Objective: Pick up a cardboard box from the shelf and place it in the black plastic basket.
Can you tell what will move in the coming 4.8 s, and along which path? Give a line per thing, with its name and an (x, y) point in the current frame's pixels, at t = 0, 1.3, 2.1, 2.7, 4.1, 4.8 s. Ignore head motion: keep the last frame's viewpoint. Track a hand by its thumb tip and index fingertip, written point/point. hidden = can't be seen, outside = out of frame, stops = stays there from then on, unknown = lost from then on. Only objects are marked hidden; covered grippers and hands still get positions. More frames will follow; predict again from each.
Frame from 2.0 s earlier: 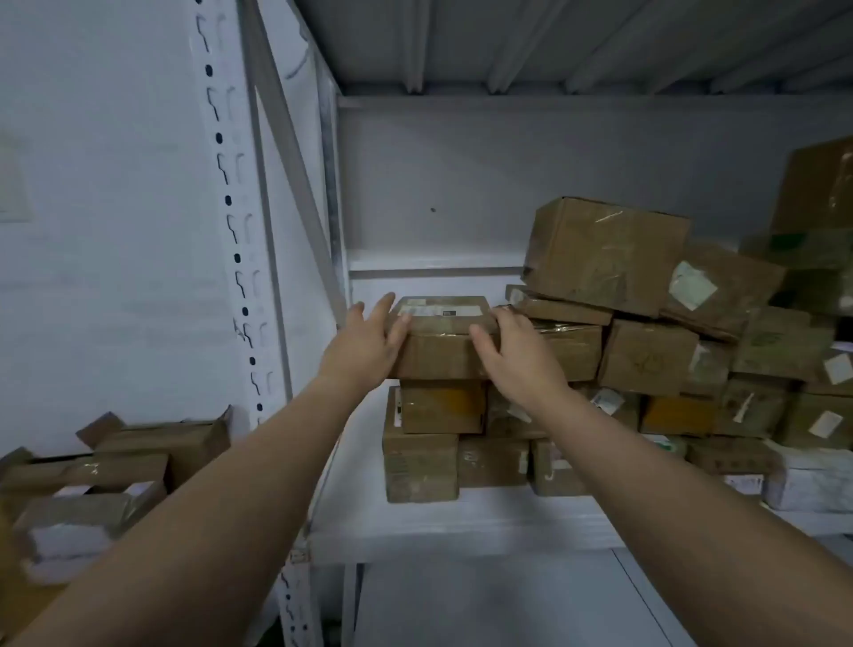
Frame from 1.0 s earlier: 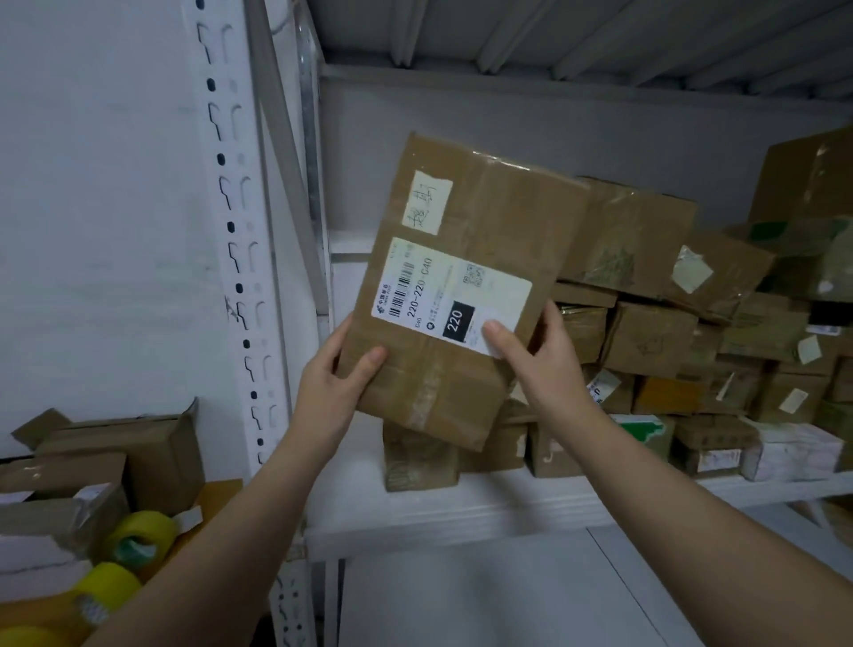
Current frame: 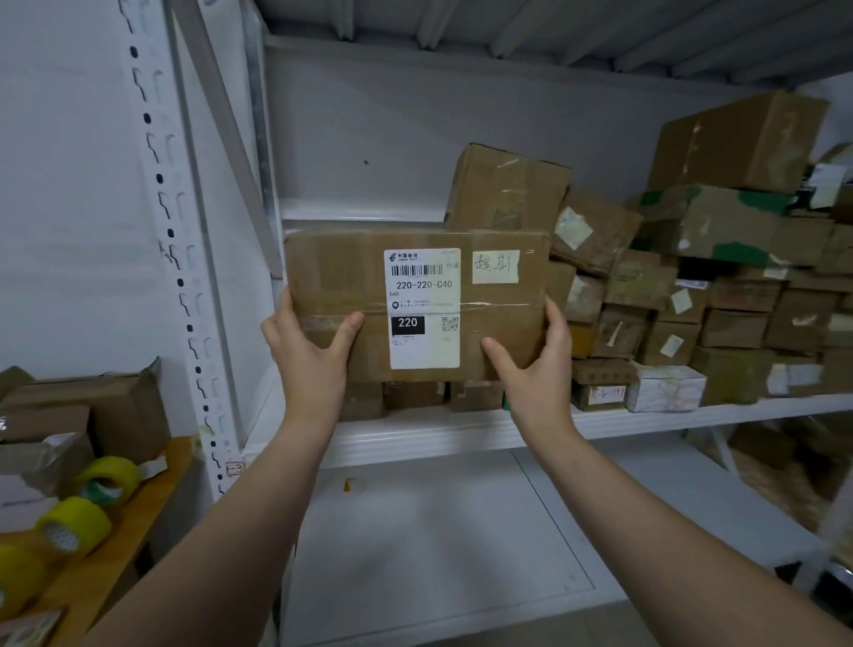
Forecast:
flat cardboard box with 220 label: (417, 306) (603, 508) outside outside outside outside
left hand: (359, 311)/(297, 283) (543, 490)/(499, 438) outside outside outside outside
right hand: (486, 338)/(542, 292) (671, 554)/(752, 555) outside outside outside outside

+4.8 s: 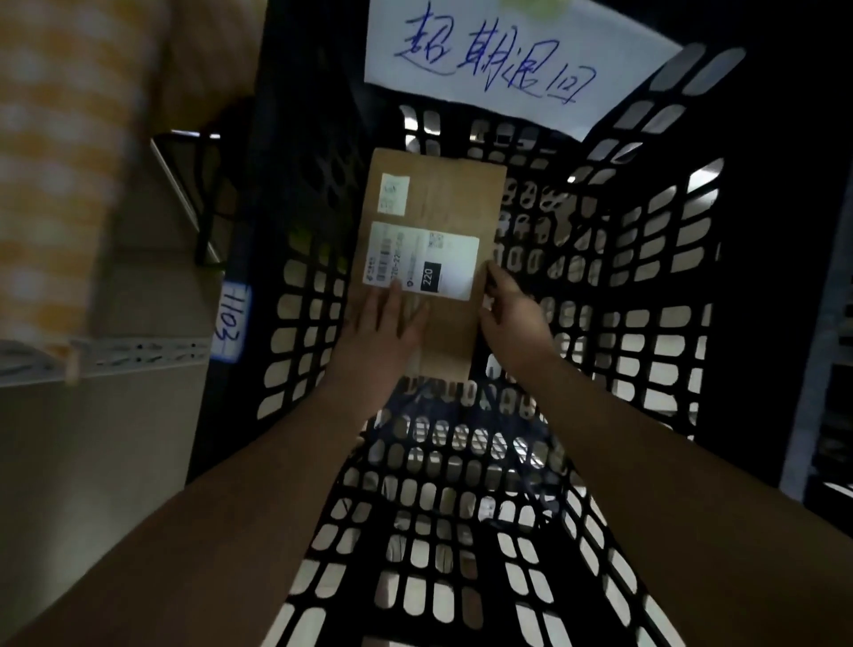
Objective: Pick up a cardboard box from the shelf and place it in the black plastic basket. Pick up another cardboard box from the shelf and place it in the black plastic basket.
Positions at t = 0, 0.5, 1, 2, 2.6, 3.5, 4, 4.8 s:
left hand: (400, 370)/(423, 292) (421, 344)/(424, 277) unknown
right hand: (482, 302)/(495, 254) (475, 318)/(475, 256) unknown

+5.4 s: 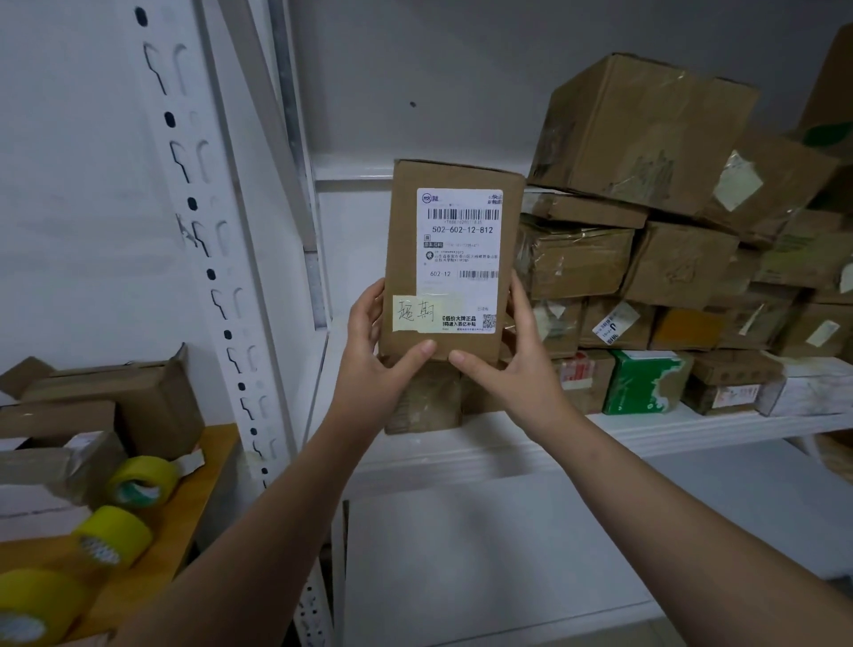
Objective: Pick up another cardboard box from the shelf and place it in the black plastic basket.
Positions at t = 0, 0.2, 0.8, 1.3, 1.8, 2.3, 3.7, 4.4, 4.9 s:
small cardboard box with 602 label and orange tape: (450, 263) (450, 266) (458, 283) (603, 340) outside outside outside outside outside
left hand: (431, 344)/(389, 282) (431, 348)/(387, 285) (434, 371)/(389, 308) (591, 440)/(532, 366) outside outside outside outside outside
right hand: (448, 353)/(506, 267) (449, 356)/(507, 269) (473, 366)/(515, 295) (625, 428)/(684, 360) outside outside outside outside outside

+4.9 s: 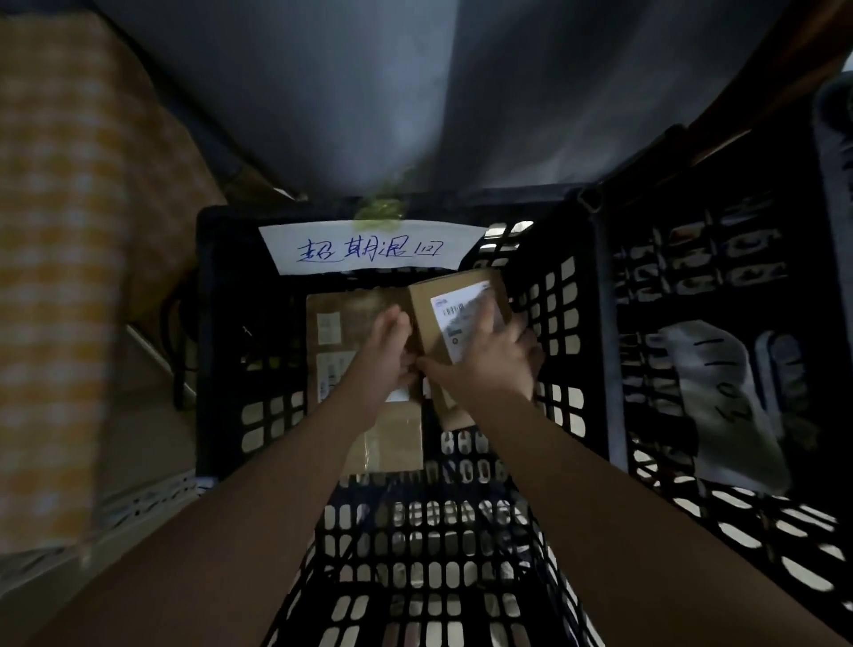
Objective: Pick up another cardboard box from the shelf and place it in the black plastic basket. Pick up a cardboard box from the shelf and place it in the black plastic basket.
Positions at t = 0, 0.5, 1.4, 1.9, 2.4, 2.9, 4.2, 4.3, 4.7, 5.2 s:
small cardboard box with 602 label and orange tape: (467, 344) (453, 332) (443, 316) (443, 316) (443, 316) hidden hidden hidden hidden hidden
left hand: (405, 312)/(410, 303) (380, 371)/(386, 345) (313, 557)/(288, 464) unknown
right hand: (415, 360)/(491, 287) (469, 402)/(434, 338) (478, 481)/(456, 376) unknown

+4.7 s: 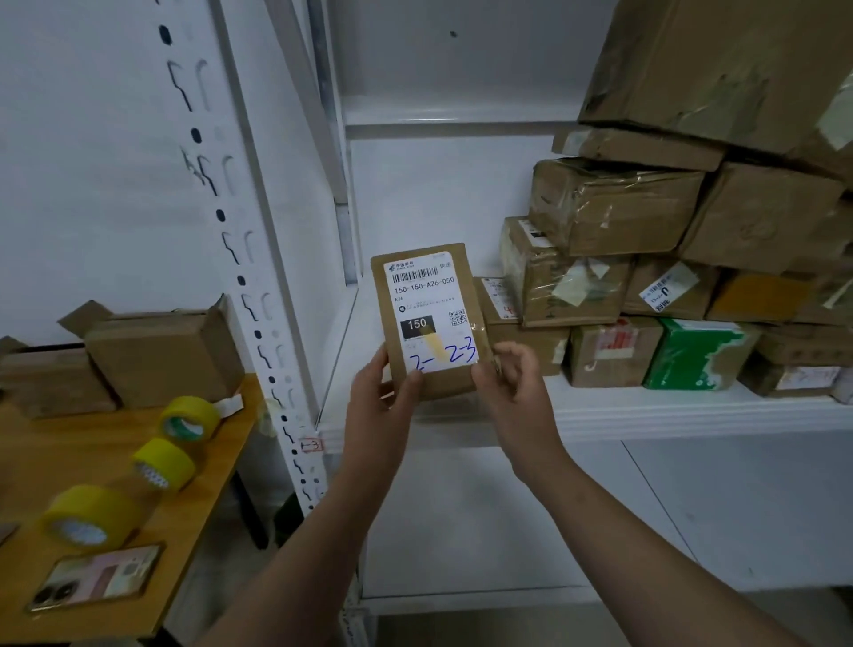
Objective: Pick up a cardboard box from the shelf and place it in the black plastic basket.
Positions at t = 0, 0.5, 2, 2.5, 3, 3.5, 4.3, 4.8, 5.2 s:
small cardboard box marked 2-23: (431, 320) (428, 320) (370, 309) (364, 305) stops
taped cardboard box marked 2-2: (713, 69) (713, 69) (713, 69) (713, 69) (729, 63) outside outside (645, 10) (628, 16)
left hand: (418, 371)/(396, 340) (398, 380)/(385, 337) (399, 307)/(393, 257) (599, 194)/(601, 127) (768, 3)/outside outside outside (691, 70)/(608, 1) (660, 75)/(572, 11)
right hand: (472, 366)/(484, 349) (467, 378)/(481, 339) (444, 305)/(429, 274) (707, 187)/(700, 148) outside outside outside (733, 98)/outside (716, 103)/outside

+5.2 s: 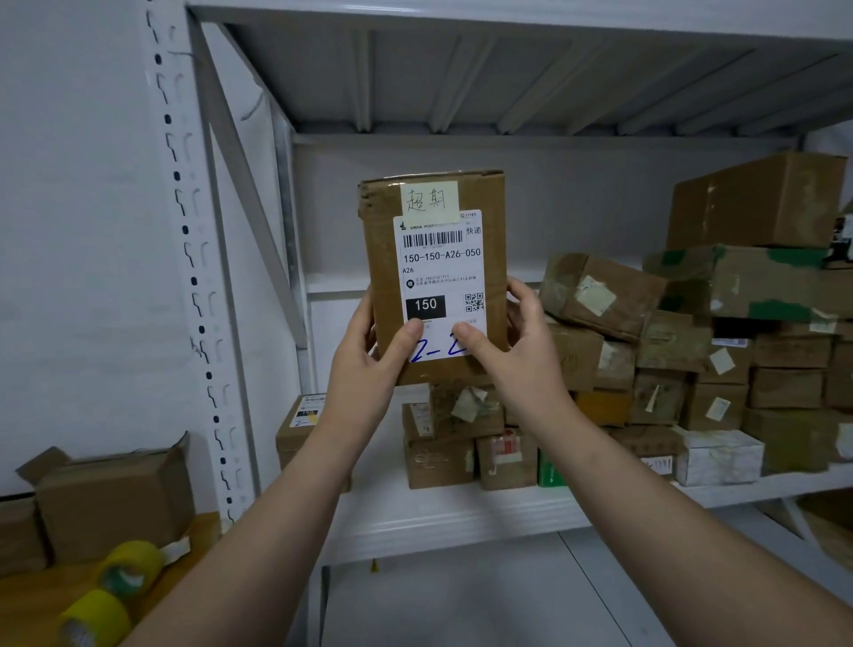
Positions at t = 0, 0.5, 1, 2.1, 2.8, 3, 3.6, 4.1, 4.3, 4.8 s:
taped cardboard box marked 2-2: (435, 276) (536, 353) outside outside outside outside outside outside outside outside
left hand: (419, 322)/(396, 286) (508, 420)/(460, 357) outside/(781, 453) outside outside outside outside outside outside outside
right hand: (453, 327)/(492, 278) (543, 427)/(595, 373) outside outside outside outside outside outside outside outside

